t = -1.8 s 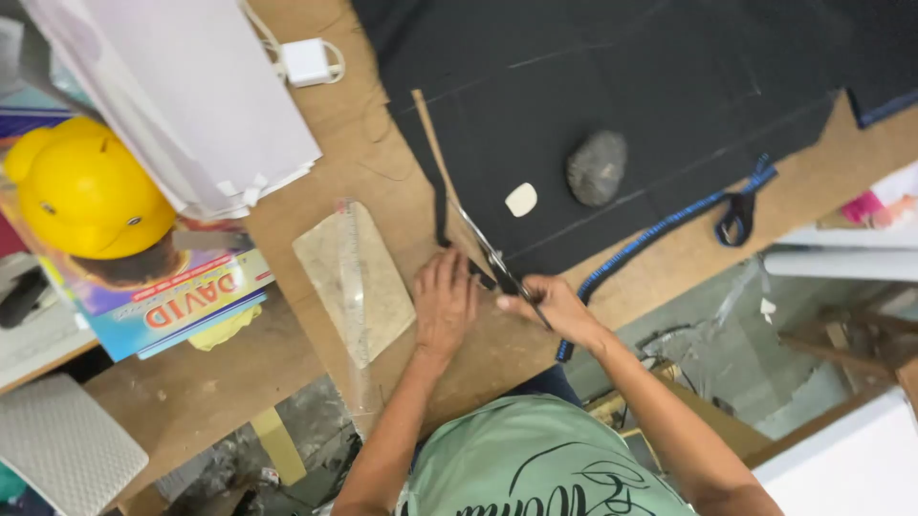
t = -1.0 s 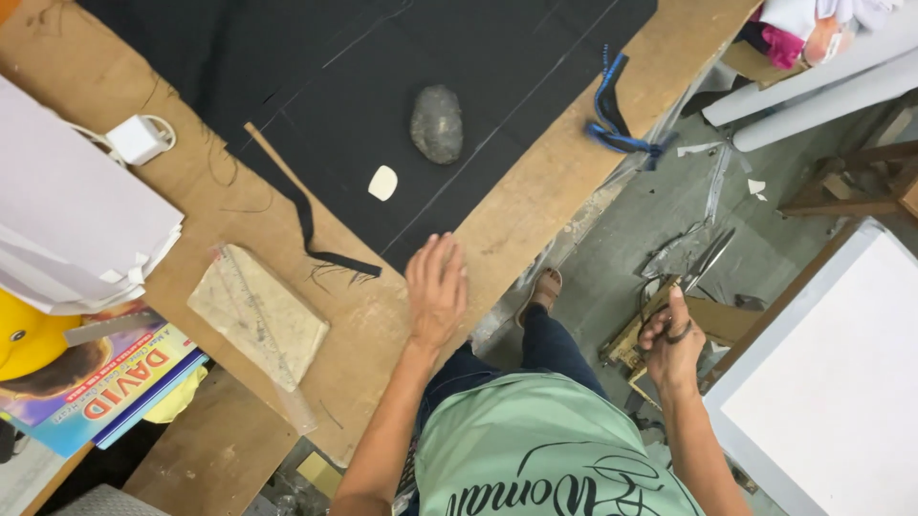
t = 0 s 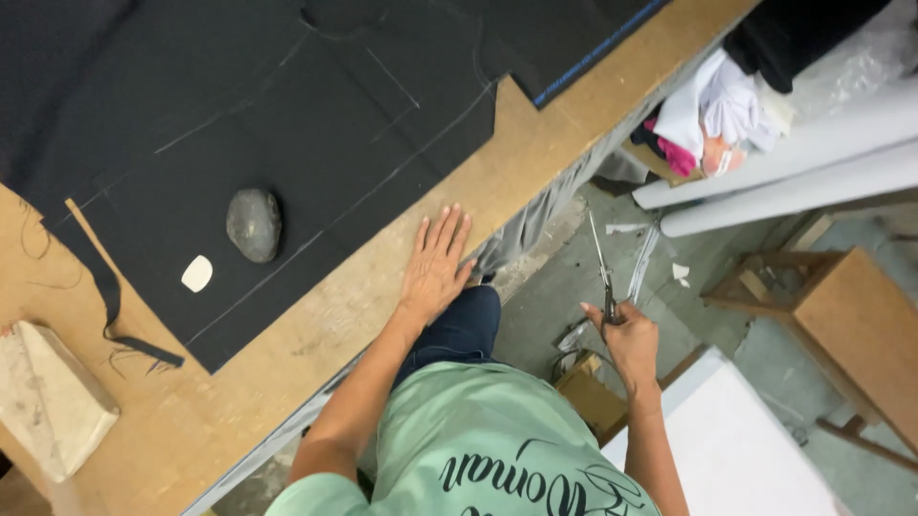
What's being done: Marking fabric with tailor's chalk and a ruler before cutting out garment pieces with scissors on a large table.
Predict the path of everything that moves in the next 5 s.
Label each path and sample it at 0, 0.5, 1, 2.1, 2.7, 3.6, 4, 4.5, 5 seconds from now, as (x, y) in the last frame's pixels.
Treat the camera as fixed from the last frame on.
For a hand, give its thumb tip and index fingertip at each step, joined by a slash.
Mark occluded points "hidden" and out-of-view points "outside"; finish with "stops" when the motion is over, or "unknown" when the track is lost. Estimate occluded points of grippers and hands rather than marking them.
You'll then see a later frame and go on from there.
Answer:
metal scissors with black handles: (607, 287) (601, 114) outside outside outside (598, 1) stops
white tailor's chalk: (197, 272) (197, 272) (197, 272) (197, 272) (197, 272) (197, 272) (197, 272) (209, 281) (298, 258)
clear plastic ruler: (43, 423) (43, 423) (43, 423) (43, 423) (43, 423) (43, 423) (43, 423) (43, 423) (67, 421)
large black chalk-marked fabric: (301, 122) (301, 122) (323, 119) (311, 118) stops
left hand: (476, 263)/(469, 218) (470, 236)/(466, 212) (487, 149)/(469, 109) (463, 91)/(461, 89) (566, 117)/(533, 79) (452, 203)/(413, 196) (211, 369)/(175, 381) (128, 403)/(80, 410) (72, 411)/(42, 416)
right hand: (588, 307)/(609, 329) (594, 154)/(623, 161) outside (620, 36)/(640, 21) (616, 31)/(624, 16) (574, 64)/(576, 58) (357, 173)/(357, 168) (231, 288)/(201, 283) (225, 308)/(222, 311)

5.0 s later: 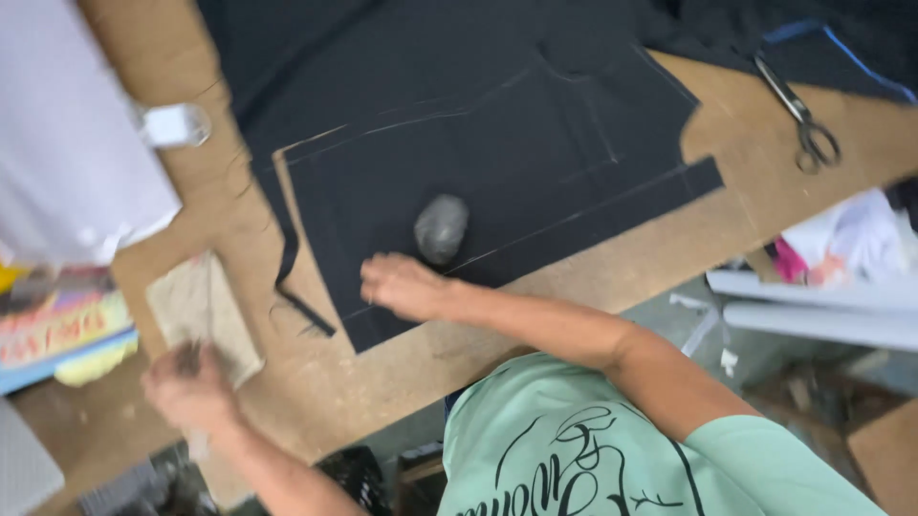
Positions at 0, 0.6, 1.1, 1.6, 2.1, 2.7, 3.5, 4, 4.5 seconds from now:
white tailor's chalk: (463, 269) (600, 281) (790, 280) (803, 280) (686, 296) (627, 305) (631, 323) (626, 328) (614, 333)
clear plastic ruler: (199, 351) (207, 346) (476, 219) (600, 191) (596, 169) (592, 172) (589, 138) (585, 106) (581, 149)
left hand: (207, 344)/(183, 342) (213, 325)/(185, 346) (474, 229)/(469, 215) (591, 194)/(599, 180) (589, 167)/(596, 160) (595, 165)/(601, 163) (594, 129)/(609, 133) (591, 111)/(610, 124) (568, 185)/(562, 177)
right hand: (378, 293)/(375, 295) (603, 276)/(599, 269) (795, 280)/(794, 259) (795, 294)/(804, 269) (679, 295)/(688, 288) (619, 303)/(626, 299) (629, 321)/(635, 318) (624, 325)/(630, 323) (611, 331)/(617, 329)

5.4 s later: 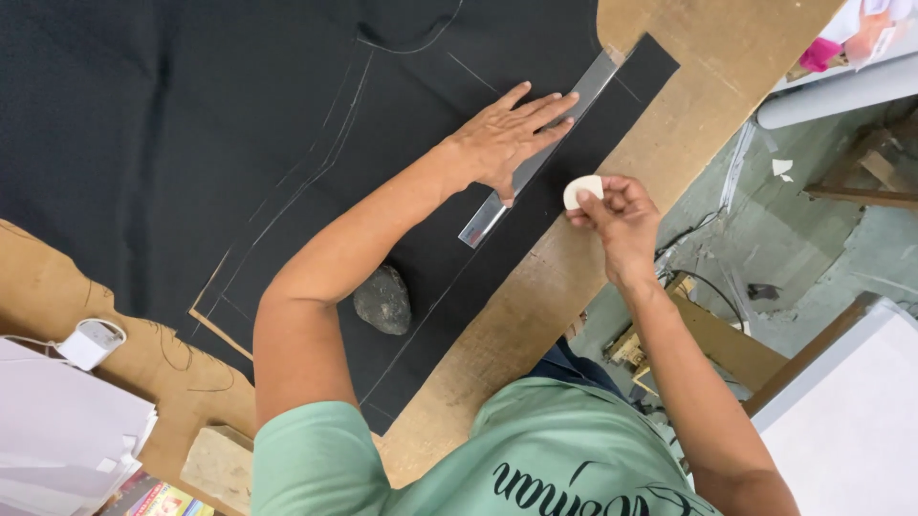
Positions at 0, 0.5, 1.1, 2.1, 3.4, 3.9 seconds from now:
white tailor's chalk: (582, 192) (557, 174) (554, 176) (553, 173) (613, 186) hidden
left hand: (505, 205)/(571, 122) (507, 202)/(571, 113) (508, 206)/(576, 113) (515, 200)/(577, 109) stops
right hand: (581, 191)/(592, 183) (554, 170)/(569, 165) (554, 171)/(569, 162) (550, 172)/(562, 163) (617, 187)/(629, 178) (565, 207)/(575, 196)

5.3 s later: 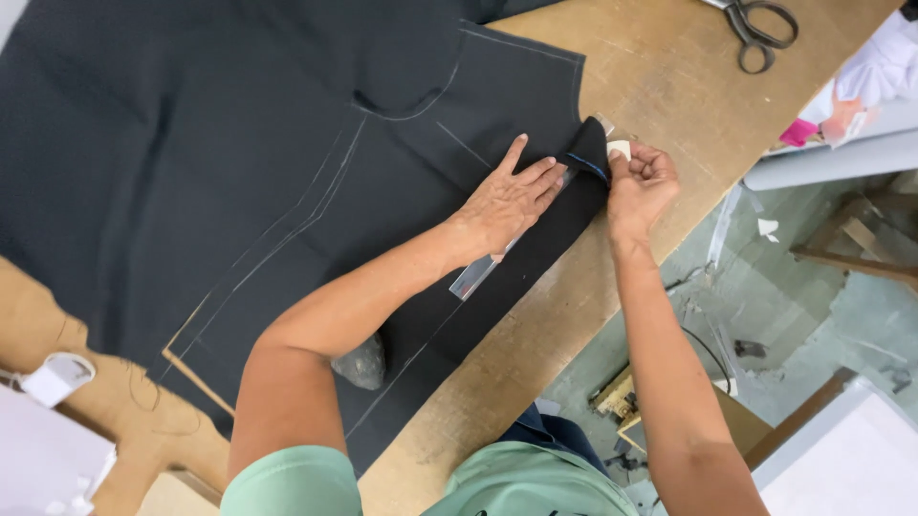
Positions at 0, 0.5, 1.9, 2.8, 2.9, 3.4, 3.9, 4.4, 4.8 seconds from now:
clear plastic ruler: (531, 208) (522, 218) (483, 260) (483, 259) (483, 258) (483, 258) (484, 256) (437, 308) (423, 321)
large black chalk-marked fabric: (370, 215) (370, 223) (362, 236) (367, 232) (366, 234) (367, 233) (355, 253) (351, 268) (346, 273)
left hand: (502, 249)/(561, 183) (495, 255)/(561, 177) (447, 305)/(504, 242) (448, 306)/(505, 240) (449, 305)/(506, 240) (449, 308)/(507, 241) (449, 304)/(505, 238) (404, 350)/(457, 292) (394, 354)/(438, 309)
right hand: (616, 149)/(628, 145) (532, 254)/(542, 246) (547, 258)/(546, 259) (548, 255)/(543, 257) (538, 271)/(531, 276) (538, 272)/(534, 281) (467, 335)/(469, 339) (469, 333)/(476, 340) (471, 331)/(478, 337)

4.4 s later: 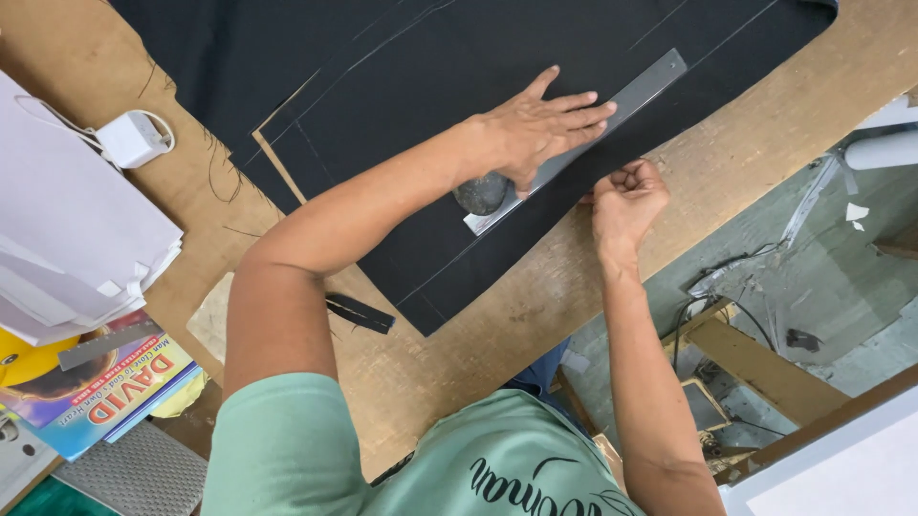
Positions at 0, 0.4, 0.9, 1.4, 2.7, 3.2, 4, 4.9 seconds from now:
clear plastic ruler: (575, 143) (558, 153) (556, 154) (556, 154) (557, 155) (558, 154) (561, 153) (552, 156)
gray oval stone: (480, 188) (480, 188) (472, 179) (436, 111) (425, 126) stops
large black chalk-marked fabric: (524, 32) (516, 38) (515, 37) (518, 35) (519, 40) (516, 43) (509, 50) (515, 69)
left hand: (520, 194)/(607, 125) (511, 193)/(583, 138) (508, 178)/(507, 106) (455, 142)/(455, 57) (499, 206)/(575, 144) stops
right hand: (601, 184)/(616, 185) (604, 183)/(618, 184) (604, 183)/(619, 191) (608, 186)/(620, 184) (614, 183)/(623, 182) (612, 184)/(623, 182) (541, 231)/(559, 247) (544, 227)/(552, 228)

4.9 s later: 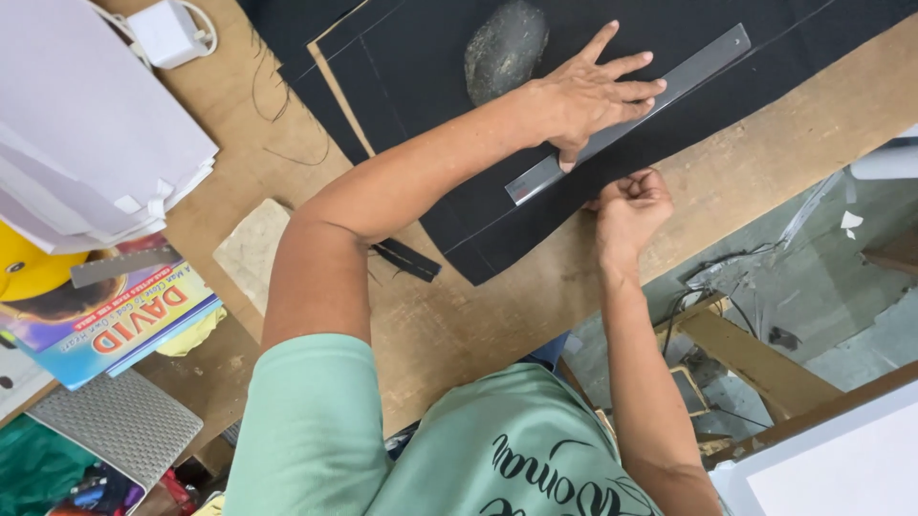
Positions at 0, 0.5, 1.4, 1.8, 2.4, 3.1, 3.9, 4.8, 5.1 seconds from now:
white tailor's chalk: hidden hidden hidden hidden hidden (443, 269) (612, 314) outside outside
clear plastic ruler: (628, 115) (551, 166) (532, 178) (534, 180) (537, 178) (539, 174) (531, 182) (540, 175) (641, 82)
large black chalk-marked fabric: (602, 14) (613, 21) (624, 26) (624, 33) (615, 59) (595, 85) (548, 0) stops
left hand: (564, 169)/(653, 104) (491, 213)/(572, 157) (473, 221)/(553, 170) (480, 220)/(554, 172) (480, 227)/(558, 169) (479, 230)/(559, 167) (467, 222)/(553, 169) (555, 169)/(556, 140) (648, 72)/(646, 39)
right hand: (609, 189)/(621, 190) (611, 188)/(616, 187) (597, 196)/(607, 192) (546, 234)/(559, 241) (486, 266)/(506, 273) (451, 265)/(478, 275) (616, 310)/(611, 295) outside outside

